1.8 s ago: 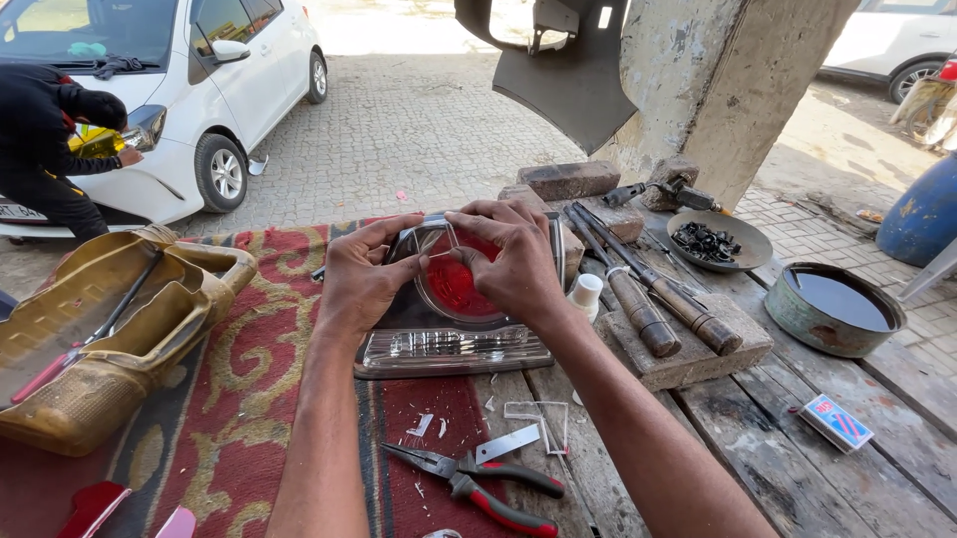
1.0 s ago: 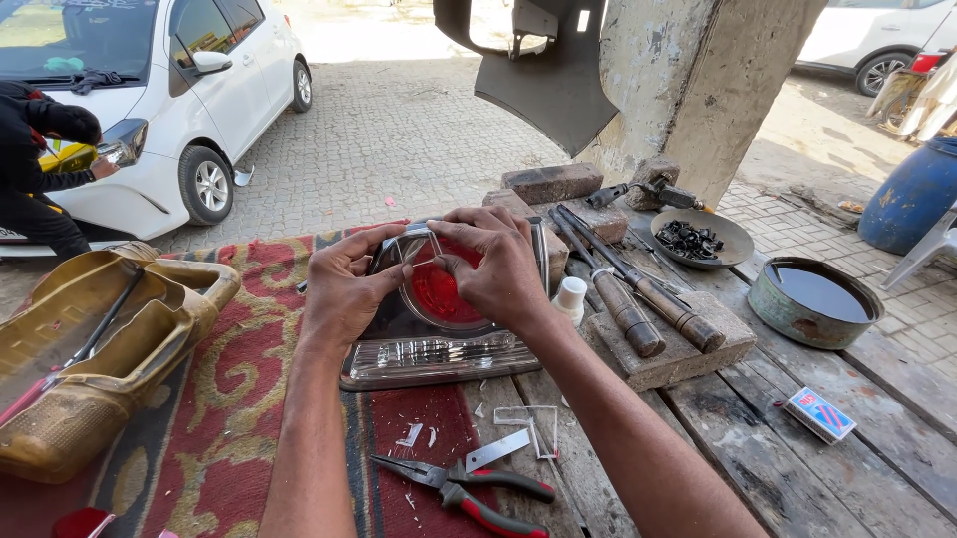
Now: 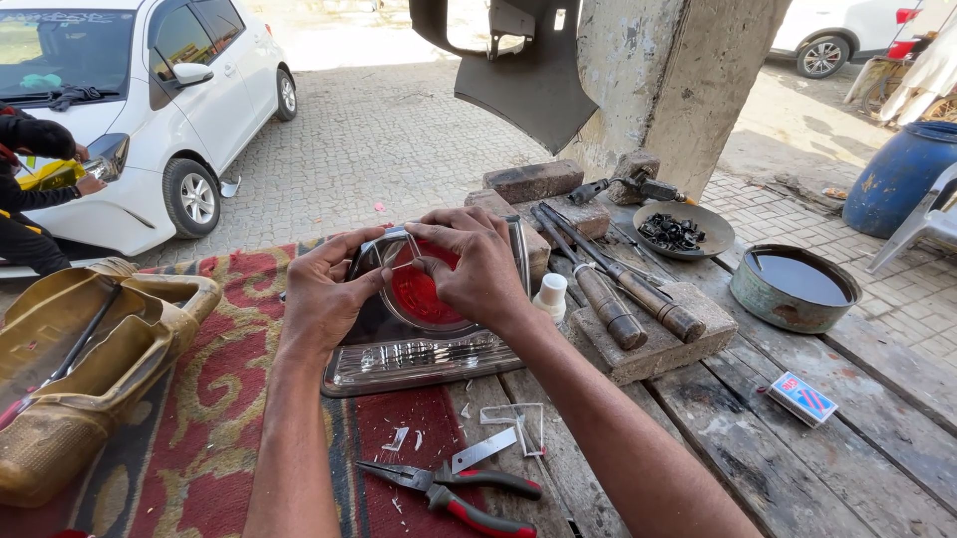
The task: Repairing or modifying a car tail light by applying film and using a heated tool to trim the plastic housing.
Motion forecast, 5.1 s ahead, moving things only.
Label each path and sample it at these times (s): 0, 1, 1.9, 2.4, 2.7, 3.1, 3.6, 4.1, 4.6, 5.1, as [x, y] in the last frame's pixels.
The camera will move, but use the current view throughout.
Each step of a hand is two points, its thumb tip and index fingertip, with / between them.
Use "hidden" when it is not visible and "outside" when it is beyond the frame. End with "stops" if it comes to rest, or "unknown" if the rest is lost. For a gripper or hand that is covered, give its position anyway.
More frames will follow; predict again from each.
left hand: [403, 272]/[380, 223] [394, 271]/[371, 229] [385, 298]/[357, 241] [388, 297]/[361, 236] [392, 298]/[365, 234] [400, 284]/[365, 235] [402, 283]/[368, 237] [396, 282]/[368, 239] stops

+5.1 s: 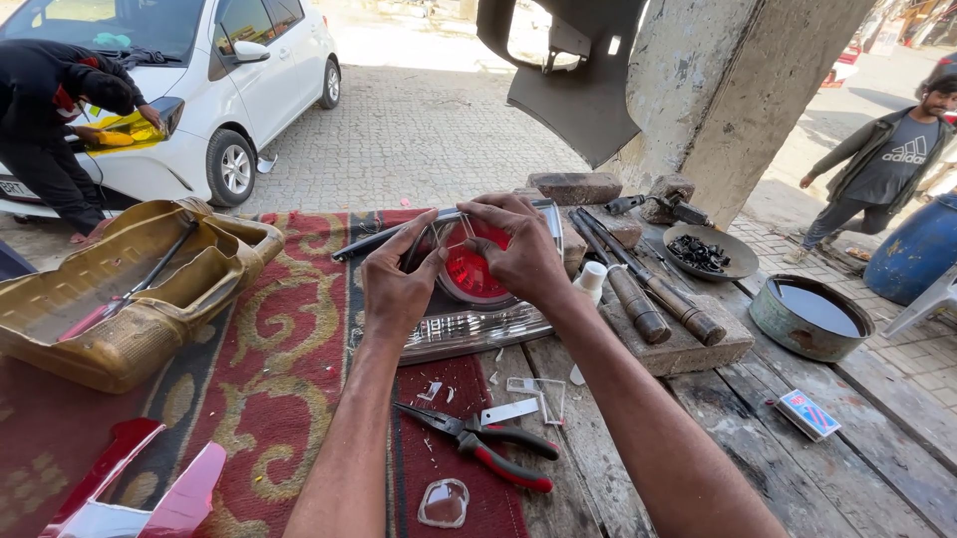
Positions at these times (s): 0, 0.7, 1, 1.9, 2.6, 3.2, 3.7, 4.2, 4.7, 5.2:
left hand: [446, 249]/[435, 207] [447, 247]/[437, 205] [452, 243]/[437, 202] [453, 251]/[441, 209] [656, 386]/[660, 390] [554, 327]/[547, 325] [517, 234]/[517, 235] [606, 320]/[617, 321] [542, 348]/[526, 349] [540, 295]/[508, 322]

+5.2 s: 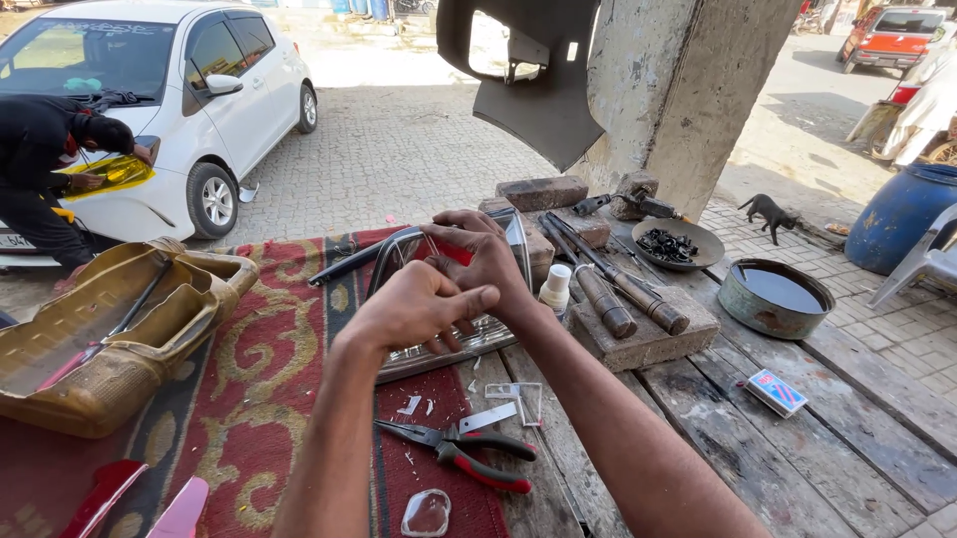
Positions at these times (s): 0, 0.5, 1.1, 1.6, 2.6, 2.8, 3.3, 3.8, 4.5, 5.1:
left hand: [496, 301]/[471, 330] [313, 215]/[333, 227] [290, 249]/[293, 250] [406, 240]/[396, 234] [409, 252]/[395, 237] [413, 257]/[395, 237] [407, 267]/[393, 237] [410, 273]/[394, 237] [416, 262]/[394, 236] [414, 256]/[394, 237]

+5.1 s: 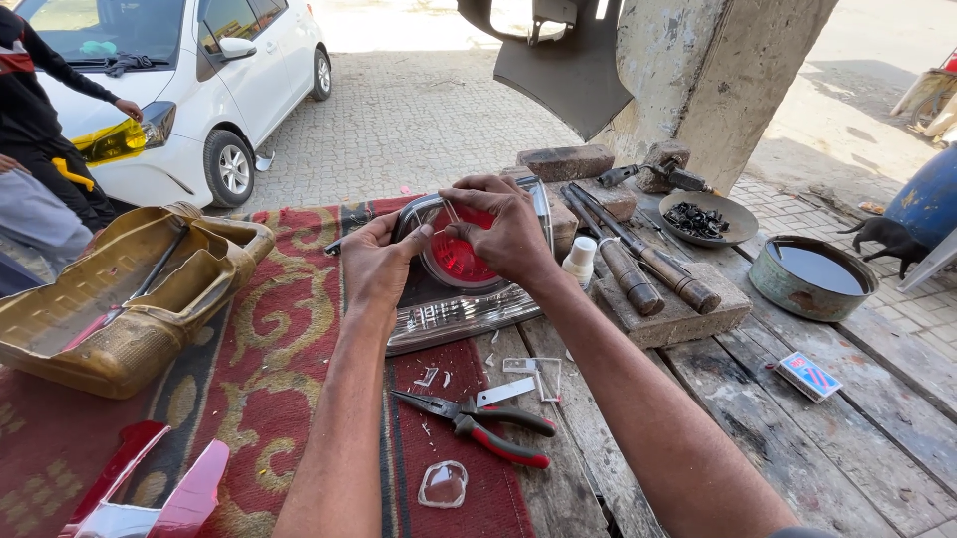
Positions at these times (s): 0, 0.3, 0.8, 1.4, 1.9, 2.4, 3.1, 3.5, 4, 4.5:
small square clear plastic piece: [440, 218] [439, 219] [439, 219] [439, 218] [438, 218] [438, 219] [438, 218] [437, 218] [439, 218] [481, 380]
left hand: [437, 228]/[416, 208] [436, 225]/[415, 209] [437, 227]/[416, 210] [429, 227]/[414, 207] [433, 227]/[416, 208] [433, 227]/[418, 208] [432, 227]/[420, 208] [433, 226]/[419, 207] [430, 227]/[416, 207] [385, 206]/[410, 232]
right hand: [440, 232]/[443, 194] [441, 231]/[444, 194] [440, 234]/[442, 195] [441, 233]/[443, 194] [440, 233]/[442, 194] [440, 232]/[442, 194] [441, 231]/[442, 193] [441, 230]/[442, 192] [442, 230]/[441, 194] [498, 383]/[475, 359]

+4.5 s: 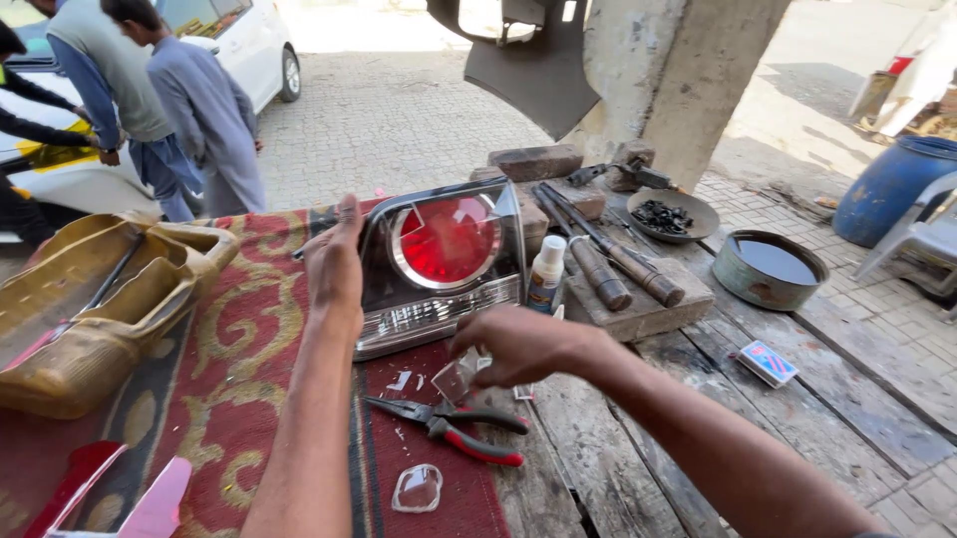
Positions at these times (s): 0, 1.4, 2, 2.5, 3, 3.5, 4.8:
car tail light with round red lens: [440, 269] [437, 263] [357, 205] stops
long soldering iron with wooden handle: [603, 244] [600, 164] [509, 206] [495, 235] [492, 242] stops
left hand: [353, 209]/[379, 234] [406, 247]/[387, 233] [333, 220]/[308, 211] [341, 231]/[312, 225] stops
right hand: [472, 384]/[448, 361] [605, 187]/[605, 183] [533, 232]/[535, 205] [516, 263]/[515, 239] [511, 269]/[510, 245] [509, 274]/[507, 253] [511, 275]/[510, 254]

